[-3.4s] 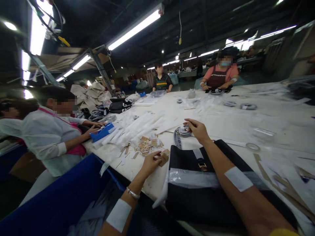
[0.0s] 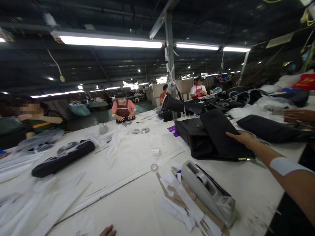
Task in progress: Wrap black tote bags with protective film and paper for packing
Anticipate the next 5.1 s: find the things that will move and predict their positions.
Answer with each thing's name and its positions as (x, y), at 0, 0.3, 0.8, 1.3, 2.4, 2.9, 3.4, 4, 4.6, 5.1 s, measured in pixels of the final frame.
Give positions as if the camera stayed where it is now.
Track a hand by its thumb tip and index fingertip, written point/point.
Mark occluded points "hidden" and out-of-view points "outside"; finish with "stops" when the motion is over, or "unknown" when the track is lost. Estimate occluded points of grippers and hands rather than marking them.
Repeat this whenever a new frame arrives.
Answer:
black tote bag: hidden hidden (210, 77) hidden (139, 214) outside outside (146, 229) stops
white protective film strip: hidden hidden hidden hidden hidden hidden hidden hidden (20, 202) (86, 223)

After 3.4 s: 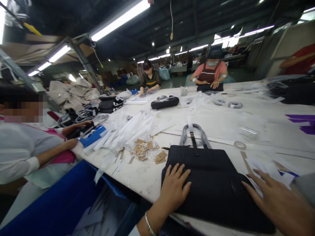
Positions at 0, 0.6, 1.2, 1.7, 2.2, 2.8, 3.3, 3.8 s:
black tote bag: (212, 187) (208, 175) (208, 175) (208, 175) (208, 175) (208, 175) (212, 177) (204, 178)
white protective film strip: hidden hidden (158, 111) (188, 139) (203, 141) (214, 75) outside hidden
left hand: (191, 184)/(191, 170) (172, 159)/(176, 160) (156, 121)/(155, 123) (173, 155)/(174, 146) (167, 169)/(172, 154) (192, 175)/(187, 167) (189, 173)/(186, 167) (173, 175)/(171, 164)

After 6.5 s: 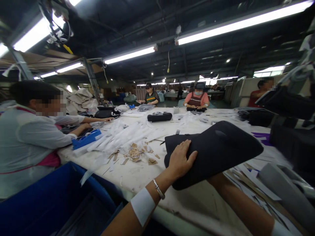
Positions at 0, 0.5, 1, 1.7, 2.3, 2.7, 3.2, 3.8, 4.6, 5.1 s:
black tote bag: (212, 153) (184, 124) (185, 162) (190, 169) stops
left hand: (196, 153)/(192, 141) (182, 132)/(186, 127) (182, 166)/(190, 164) (147, 164)/(141, 164) (121, 155)/(119, 156) (113, 158)/(111, 158) (118, 152)/(116, 151) (124, 150)/(119, 150) (108, 147)/(108, 150) (138, 155)/(141, 159)

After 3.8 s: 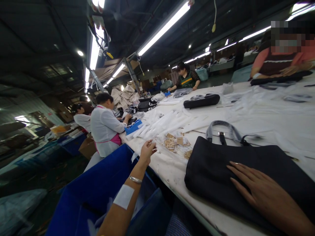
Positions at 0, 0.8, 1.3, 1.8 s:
left hand: (157, 141)/(153, 140) (144, 137)/(145, 139) (171, 148)/(175, 152) (168, 147)/(168, 148)

